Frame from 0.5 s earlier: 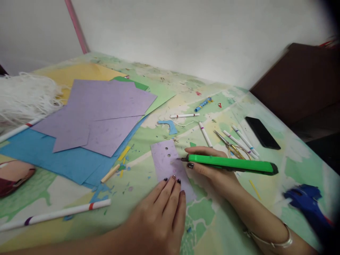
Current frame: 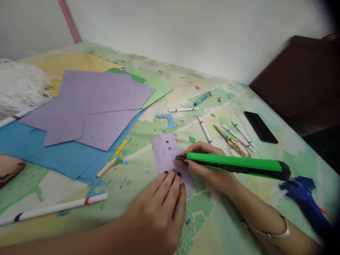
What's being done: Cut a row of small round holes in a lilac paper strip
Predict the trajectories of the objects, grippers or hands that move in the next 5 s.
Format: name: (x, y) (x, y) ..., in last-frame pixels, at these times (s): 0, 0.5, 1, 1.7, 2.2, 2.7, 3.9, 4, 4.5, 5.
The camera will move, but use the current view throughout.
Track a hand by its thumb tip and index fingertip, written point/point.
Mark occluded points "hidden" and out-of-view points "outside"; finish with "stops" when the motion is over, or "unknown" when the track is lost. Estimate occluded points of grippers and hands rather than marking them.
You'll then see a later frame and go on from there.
green and black utility knife: (234, 164) (232, 161) (232, 161) (235, 167) (236, 166) (237, 166) (240, 168) (240, 167) (242, 169) (251, 165)
left hand: (176, 208)/(187, 189) (177, 208)/(187, 189) (176, 210)/(186, 191) (177, 206)/(188, 189) (166, 187)/(168, 166) (168, 184)/(168, 170) (169, 176)/(168, 171) (169, 176)/(168, 171) (166, 172)/(167, 171) (168, 184)/(174, 160)
right hand: (185, 160)/(187, 156) (185, 161)/(184, 157) (185, 162)/(184, 158) (184, 164)/(184, 160) (185, 165)/(184, 160) (186, 166)/(185, 161) (185, 164)/(186, 162) (186, 164)/(186, 161) (186, 164)/(186, 161) (196, 154)/(197, 151)

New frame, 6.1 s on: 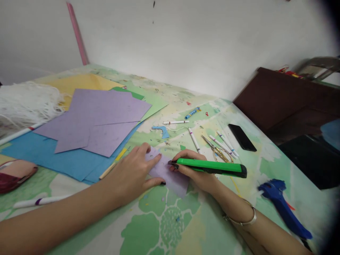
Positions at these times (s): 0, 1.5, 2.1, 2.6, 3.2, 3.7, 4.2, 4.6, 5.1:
green and black utility knife: (208, 166) (209, 164) (210, 166) (210, 161) (211, 162) (211, 162) (212, 163) (215, 173) (213, 167)
left hand: (160, 178)/(161, 156) (160, 179)/(161, 156) (160, 179)/(161, 156) (164, 188)/(155, 170) (164, 181)/(165, 162) (163, 181)/(165, 161) (164, 181)/(165, 161) (163, 182)/(164, 161) (164, 183)/(167, 162)

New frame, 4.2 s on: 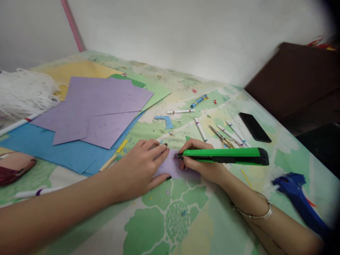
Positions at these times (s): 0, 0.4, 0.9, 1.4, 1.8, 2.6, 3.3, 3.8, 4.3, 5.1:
green and black utility knife: (223, 156) (226, 167) (224, 160) (225, 160) (226, 164) (227, 165) (227, 161) (227, 158) stops
lilac paper strip with holes: (172, 164) (171, 165) (171, 166) (171, 166) (171, 166) (170, 165) (171, 171) (170, 171) (170, 171) (172, 169)
left hand: (169, 174)/(169, 153) (168, 175)/(169, 153) (169, 176)/(172, 154) (169, 176)/(172, 154) (170, 177)/(171, 154) (169, 169)/(161, 157) (167, 172)/(172, 165) (167, 172)/(171, 165) (165, 176)/(170, 167) (166, 199)/(172, 165)

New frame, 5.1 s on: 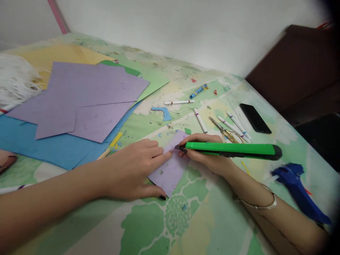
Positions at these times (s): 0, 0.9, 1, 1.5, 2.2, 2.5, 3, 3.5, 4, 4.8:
green and black utility knife: (229, 149) (227, 143) (227, 143) (227, 144) (227, 143) (228, 142) (228, 145) (228, 148) (231, 148) (231, 152)
left hand: (165, 194)/(171, 158) (165, 194)/(170, 160) (165, 193)/(170, 160) (165, 194)/(169, 162) (164, 193)/(170, 159) (168, 197)/(169, 160) (169, 197)/(169, 160) (170, 194)/(169, 159) (170, 195)/(166, 163) (176, 193)/(167, 162)

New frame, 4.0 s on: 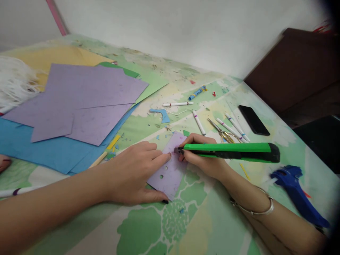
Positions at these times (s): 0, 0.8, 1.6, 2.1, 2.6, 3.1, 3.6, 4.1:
green and black utility knife: (228, 151) (229, 155) (231, 157) (229, 150) (230, 154) stops
lilac paper strip with holes: (171, 164) (172, 164) (175, 163) (176, 162) (178, 161) stops
left hand: (167, 199)/(164, 165) (173, 197)/(165, 164) (180, 198)/(167, 167) (154, 185)/(173, 162) (169, 190)/(170, 157) (169, 189)/(170, 156) (168, 189)/(170, 157) (176, 190)/(172, 157)

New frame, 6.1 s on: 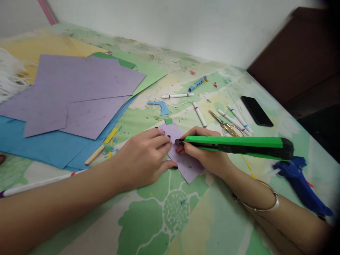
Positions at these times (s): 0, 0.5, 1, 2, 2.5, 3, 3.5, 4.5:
green and black utility knife: (235, 145) (238, 149) (237, 142) (242, 153) (242, 153) (242, 155) (241, 153) (236, 142)
lilac paper strip with holes: (181, 152) (181, 152) (180, 150) (178, 148) (178, 148) (177, 147) stops
left hand: (177, 163)/(173, 148) (178, 163)/(172, 149) (181, 162)/(171, 149) (171, 155)/(172, 148) (170, 155)/(171, 148) (170, 154)/(172, 148) (170, 154)/(172, 147) (176, 164)/(170, 150)

